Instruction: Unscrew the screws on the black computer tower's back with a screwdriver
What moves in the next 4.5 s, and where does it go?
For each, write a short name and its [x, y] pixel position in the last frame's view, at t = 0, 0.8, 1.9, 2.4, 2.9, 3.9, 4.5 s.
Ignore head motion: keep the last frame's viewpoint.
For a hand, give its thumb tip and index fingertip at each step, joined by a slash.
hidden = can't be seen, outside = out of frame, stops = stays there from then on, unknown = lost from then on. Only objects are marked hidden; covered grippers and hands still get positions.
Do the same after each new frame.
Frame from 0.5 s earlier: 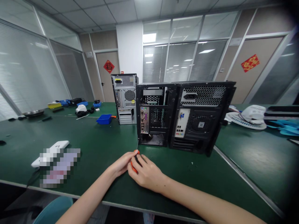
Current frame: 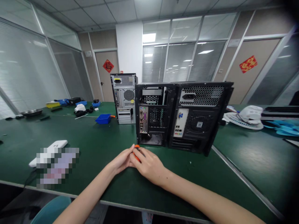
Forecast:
orange and black screwdriver: [137, 150] [158, 135] [177, 138] [192, 139] [192, 138] [181, 136] [177, 138]
small silver screw: [190, 162] [190, 162] hidden hidden hidden [150, 136] [149, 136]
left hand: [136, 145]/[140, 151] [160, 155]/[160, 157] [193, 164]/[192, 163] [193, 166]/[191, 164] [181, 154]/[182, 153] [148, 135]/[145, 133] [146, 134]/[143, 133]
right hand: [136, 158]/[131, 154] [163, 137]/[168, 133] [187, 138]/[190, 137] [204, 138]/[205, 134] [205, 137]/[209, 134] [196, 137]/[199, 133] [189, 139]/[193, 135]

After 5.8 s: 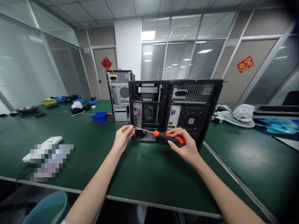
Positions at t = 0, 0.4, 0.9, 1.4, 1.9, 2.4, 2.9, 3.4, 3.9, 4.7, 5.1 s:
orange and black screwdriver: [160, 135] [157, 138] [159, 136] [165, 130] [171, 126] [215, 101] [190, 106] [188, 108] [183, 109] [184, 109] [186, 111]
small silver screw: [134, 127] [133, 129] [133, 128] [137, 128] [140, 123] [157, 99] [164, 92] [165, 95] stops
left hand: [134, 126]/[133, 126] [133, 127]/[132, 127] [134, 128]/[133, 126] [137, 129]/[135, 128] [140, 123]/[139, 121] [153, 103]/[153, 100] [166, 100]/[163, 97] [165, 100]/[163, 101] [164, 100]/[161, 101] [164, 102]/[162, 100] [177, 109]/[173, 99]
right hand: [169, 141]/[173, 137] [165, 148]/[165, 146] [169, 142]/[171, 138] [175, 134]/[182, 127] [183, 126]/[189, 121] [218, 109]/[257, 91] [186, 117]/[207, 117] [184, 118]/[194, 121] [182, 117]/[191, 118] [175, 114]/[196, 110] [174, 114]/[197, 110]

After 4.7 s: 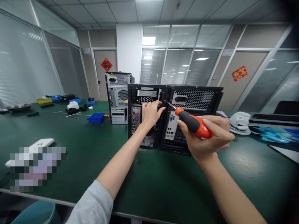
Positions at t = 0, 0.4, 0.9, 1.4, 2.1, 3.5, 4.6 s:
orange and black screwdriver: [187, 118] [189, 120] [185, 122] [185, 120] [180, 120] stops
left hand: [164, 107]/[161, 105] [178, 116]/[174, 106] [181, 124]/[183, 117] [182, 123]/[185, 117] [172, 124]/[181, 115] [171, 124]/[182, 113] [180, 129]/[177, 118]
right hand: [176, 123]/[202, 121] [175, 123]/[202, 120] [172, 127]/[196, 120] [183, 141]/[192, 134] [180, 134]/[177, 132] [181, 130]/[181, 132] [176, 127]/[185, 131]

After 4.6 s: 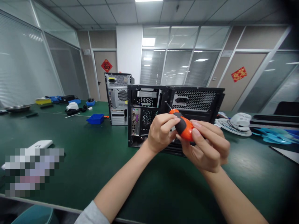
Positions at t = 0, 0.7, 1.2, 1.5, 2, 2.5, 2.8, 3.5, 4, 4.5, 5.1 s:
orange and black screwdriver: [180, 123] [181, 124] [181, 123] [181, 122] [185, 122] stops
left hand: [183, 133]/[180, 121] [182, 139]/[180, 123] [186, 137]/[181, 121] [183, 125]/[182, 119] [185, 124]/[187, 117] [184, 124]/[192, 116] [184, 122]/[194, 115] [181, 121]/[193, 115] [183, 123]/[191, 120] [185, 132]/[179, 114] [185, 127]/[180, 118]
right hand: [178, 131]/[188, 135] [177, 132]/[190, 137] [177, 131]/[190, 132] [182, 137]/[195, 130] [187, 136]/[202, 128] [190, 136]/[205, 128] [194, 136]/[208, 126] [191, 133]/[205, 122] [193, 133]/[186, 122] [191, 134]/[187, 124] [191, 129]/[197, 118]

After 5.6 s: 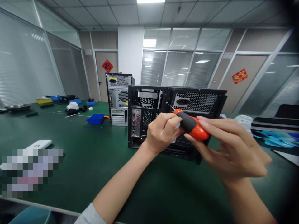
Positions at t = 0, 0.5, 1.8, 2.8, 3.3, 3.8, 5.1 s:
orange and black screwdriver: [188, 123] [188, 124] [190, 128] [194, 125] [192, 125] [191, 125] [190, 123]
left hand: [188, 129]/[182, 120] [193, 134]/[186, 121] [192, 139]/[191, 127] [189, 132]/[201, 121] [187, 132]/[202, 119] [187, 131]/[198, 117] [188, 133]/[178, 125]
right hand: [185, 137]/[204, 122] [183, 135]/[205, 124] [184, 137]/[201, 138] [199, 140]/[203, 124] [205, 138]/[196, 129] [209, 137]/[196, 128] [205, 133]/[193, 124]

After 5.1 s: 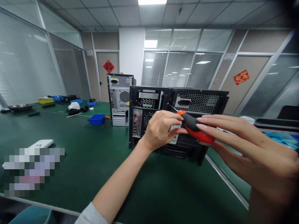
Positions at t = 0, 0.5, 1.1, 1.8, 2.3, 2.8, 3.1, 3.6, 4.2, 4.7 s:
left hand: [190, 134]/[181, 126] [190, 132]/[184, 125] [186, 130]/[187, 124] [194, 137]/[192, 125] [197, 138]/[194, 123] [196, 138]/[193, 125] [194, 138]/[194, 125] [192, 136]/[194, 125] [197, 138]/[194, 124] [198, 141]/[197, 121]
right hand: [208, 135]/[196, 126] [204, 134]/[201, 127] [199, 134]/[202, 125] [196, 135]/[204, 124] [193, 135]/[201, 129] [190, 135]/[201, 137] [191, 135]/[202, 139] [188, 135]/[202, 139] [187, 138]/[201, 138] [188, 137]/[201, 134]

